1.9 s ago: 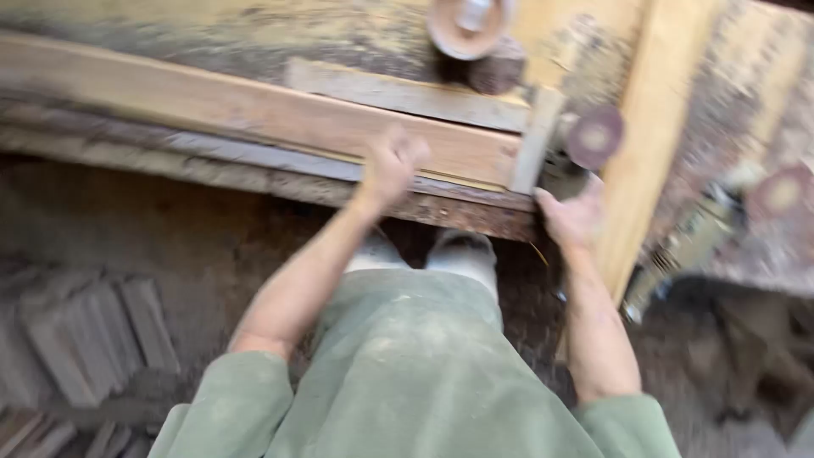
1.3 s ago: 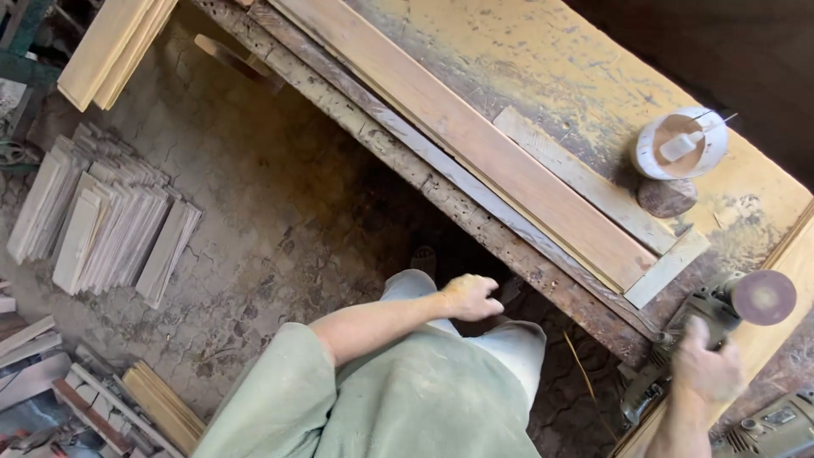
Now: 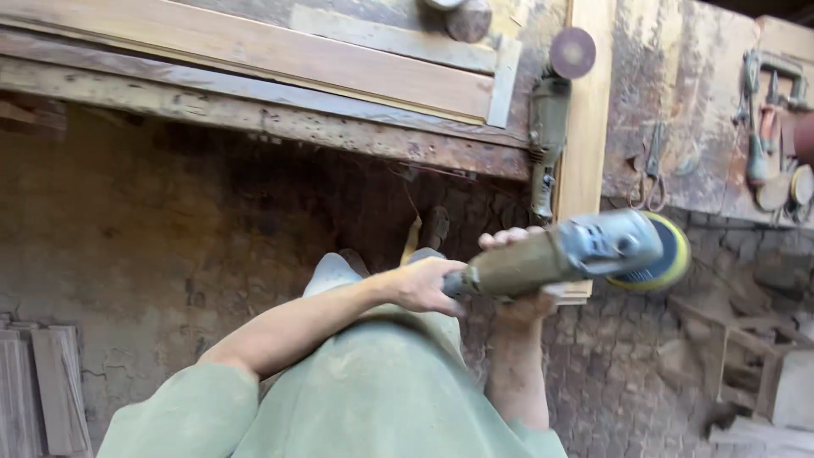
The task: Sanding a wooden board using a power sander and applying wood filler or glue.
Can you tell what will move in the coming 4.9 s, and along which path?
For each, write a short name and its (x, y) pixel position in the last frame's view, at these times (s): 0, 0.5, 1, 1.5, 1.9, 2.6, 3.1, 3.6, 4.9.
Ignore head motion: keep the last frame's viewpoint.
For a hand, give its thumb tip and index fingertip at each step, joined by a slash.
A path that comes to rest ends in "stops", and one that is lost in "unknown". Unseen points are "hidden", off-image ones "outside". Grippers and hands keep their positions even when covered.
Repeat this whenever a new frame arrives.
olive angle sander with yellow-rimmed disc: (560, 257) (321, 170) (412, 149) (410, 124) (424, 122) (420, 134) (268, 119) (246, 117) (86, 77)
left hand: (460, 320)/(468, 289) (324, 239)/(312, 248) (399, 186)/(386, 194) (401, 172)/(391, 190) (411, 163)/(398, 179) (395, 153)/(376, 177) (221, 153)/(222, 178) (172, 140)/(174, 168) (47, 116)/(62, 150)
right hand: (556, 300)/(538, 231) (296, 169)/(311, 163) (403, 128)/(407, 129) (395, 111)/(405, 110) (409, 111)/(416, 113) (408, 110)/(408, 109) (228, 112)/(242, 104) (187, 98)/(205, 98) outside/(28, 62)

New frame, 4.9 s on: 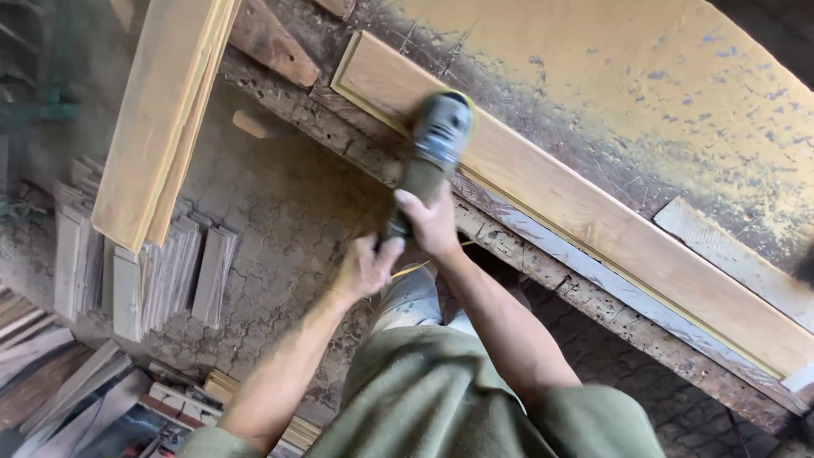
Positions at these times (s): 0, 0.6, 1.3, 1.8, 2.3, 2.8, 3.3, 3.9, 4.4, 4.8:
olive angle sander with yellow-rimmed disc: (427, 165) (349, 141) (368, 136) (457, 232) (440, 248) (446, 236) (457, 234) (485, 240) (493, 251) (440, 213)
left hand: (403, 241)/(392, 264) (340, 214)/(347, 246) (361, 218)/(361, 244) (481, 274)/(461, 256) (488, 283)/(489, 271) (494, 272)/(504, 265) (506, 267)/(516, 261) (543, 274)/(545, 269) (504, 320)/(474, 304) (421, 271)/(415, 291)
right hand: (388, 192)/(410, 174) (322, 171)/(351, 150) (330, 164)/(349, 144) (437, 259)/(453, 234) (432, 255)/(423, 241) (440, 239)/(426, 218) (448, 240)/(437, 222) (480, 246)/(464, 235) (481, 280)/(476, 253) (425, 227)/(424, 213)

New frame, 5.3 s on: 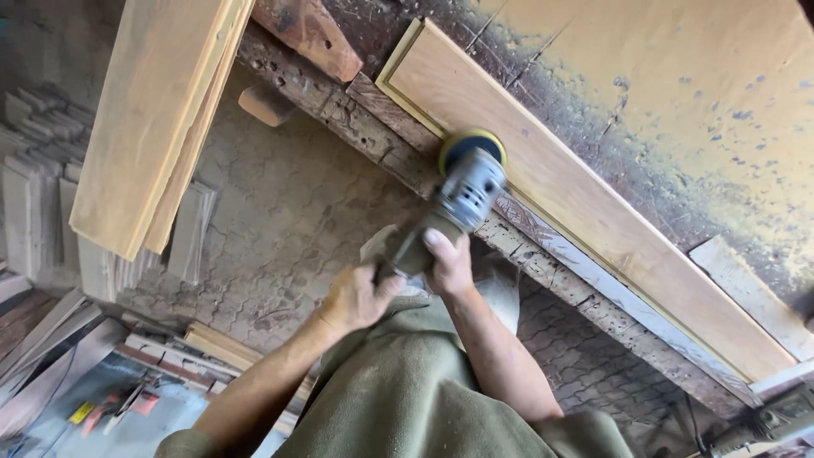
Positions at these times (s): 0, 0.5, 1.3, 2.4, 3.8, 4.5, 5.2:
olive angle sander with yellow-rimmed disc: (449, 214) (392, 175) (396, 162) (563, 334) outside (736, 452) outside
left hand: (407, 275)/(388, 287) (370, 252)/(358, 266) (363, 232)/(354, 255) (475, 315)/(449, 312) (431, 353)/(419, 327) (477, 426)/(460, 404) (504, 418)/(488, 399)
right hand: (425, 232)/(426, 216) (369, 200)/(376, 179) (361, 176)/(378, 158) (503, 278)/(508, 259) outside (728, 419)/(754, 444) (700, 408)/(729, 410)

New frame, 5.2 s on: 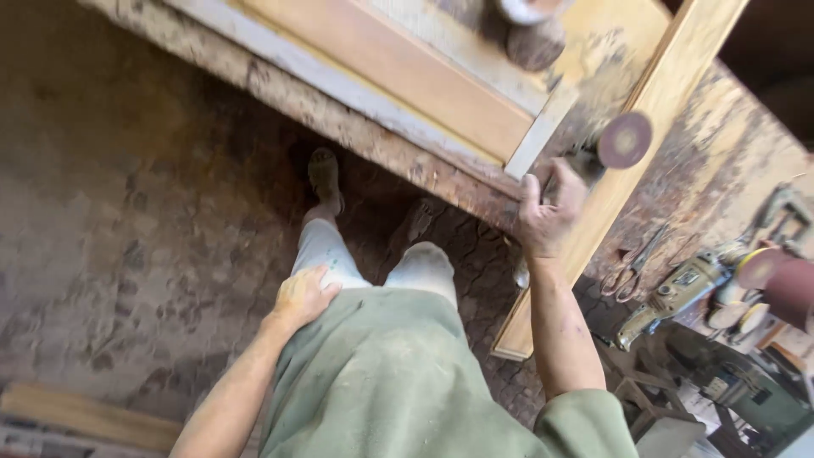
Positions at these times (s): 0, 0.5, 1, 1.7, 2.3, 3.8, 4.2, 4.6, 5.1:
small white glue bottle with nozzle: hidden hidden outside (355, 95) (402, 113) (428, 60) (417, 80) (415, 62) (435, 83)
left hand: (338, 285)/(326, 273) (264, 146)/(241, 141) (463, 112)/(442, 115) (370, 112)/(353, 91) (400, 130)/(398, 101) (445, 139)/(420, 146) (422, 142)/(406, 138) (413, 135)/(393, 143) (414, 145)/(397, 145)
right hand: (530, 166)/(560, 152) outside outside unknown

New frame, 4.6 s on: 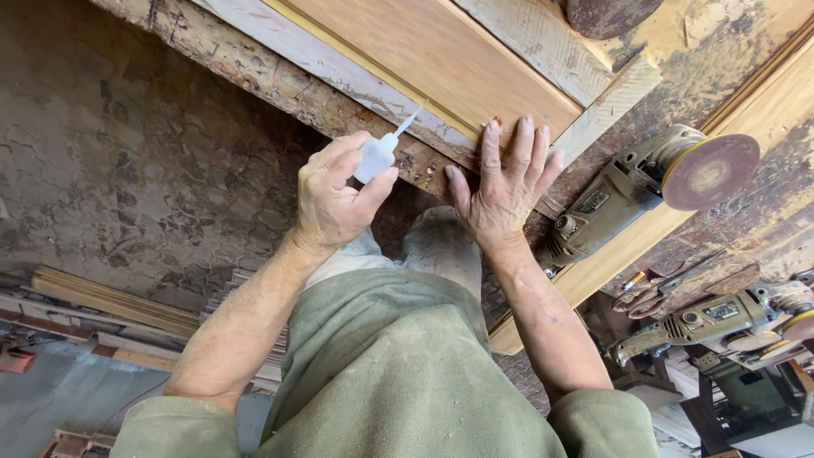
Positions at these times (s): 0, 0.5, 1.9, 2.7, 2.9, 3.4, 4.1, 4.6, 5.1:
dark olive angle sander with maroon disc: (610, 204) (610, 204) (610, 204) (612, 162) (561, 187) (184, 74) (241, 89) (367, 138) (417, 155)
small white glue bottle with nozzle: (375, 156) (386, 177) (471, 145) outside stops
left hand: (396, 167)/(371, 175) (398, 182)/(376, 181) (451, 175)/(448, 130) (323, 169)/(313, 142) (333, 182)/(334, 143) (193, 205)/(182, 176) (247, 215)/(231, 176) (345, 163)/(335, 134) (398, 180)/(384, 150)
right hand: (442, 165)/(489, 121) (369, 165)/(404, 103) (444, 153)/(480, 113) (572, 159)/(633, 172) (530, 172)/(573, 166) (113, 110)/(169, 58) (193, 107)/(238, 65) (348, 137)/(352, 111) (399, 161)/(409, 135)

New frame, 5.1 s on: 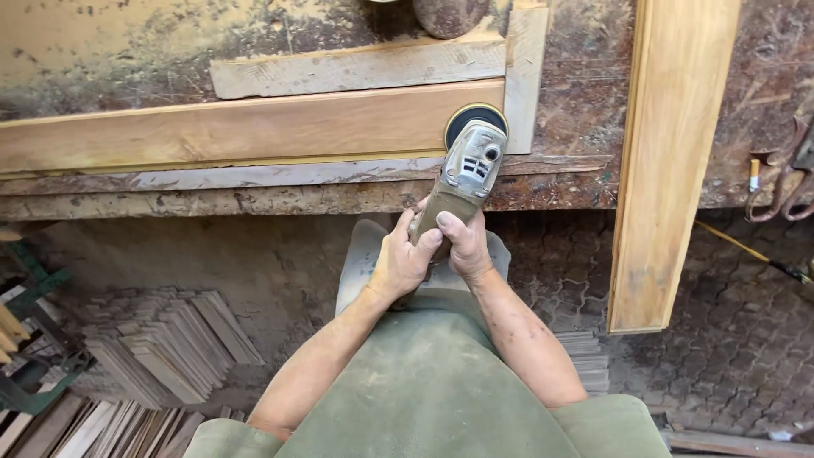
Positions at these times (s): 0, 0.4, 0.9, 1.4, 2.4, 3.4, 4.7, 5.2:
dark olive angle sander with maroon disc: (453, 204) (414, 192) (391, 185) (371, 172) (131, 166) (102, 148) (447, 119) (79, 146)
left hand: (446, 230)/(434, 212) (406, 232)/(391, 216) (388, 217)/(376, 202) (365, 202)/(364, 195) (132, 196)/(162, 189) (69, 187)/(120, 178) (393, 172)/(404, 146) (27, 189)/(97, 175)
right hand: (438, 217)/(440, 193) (390, 223)/(388, 202) (372, 202)/(378, 179) (352, 188)/(363, 162) (132, 173)/(153, 158) (122, 153)/(126, 138) (490, 130)/(460, 111) (100, 148)/(107, 150)

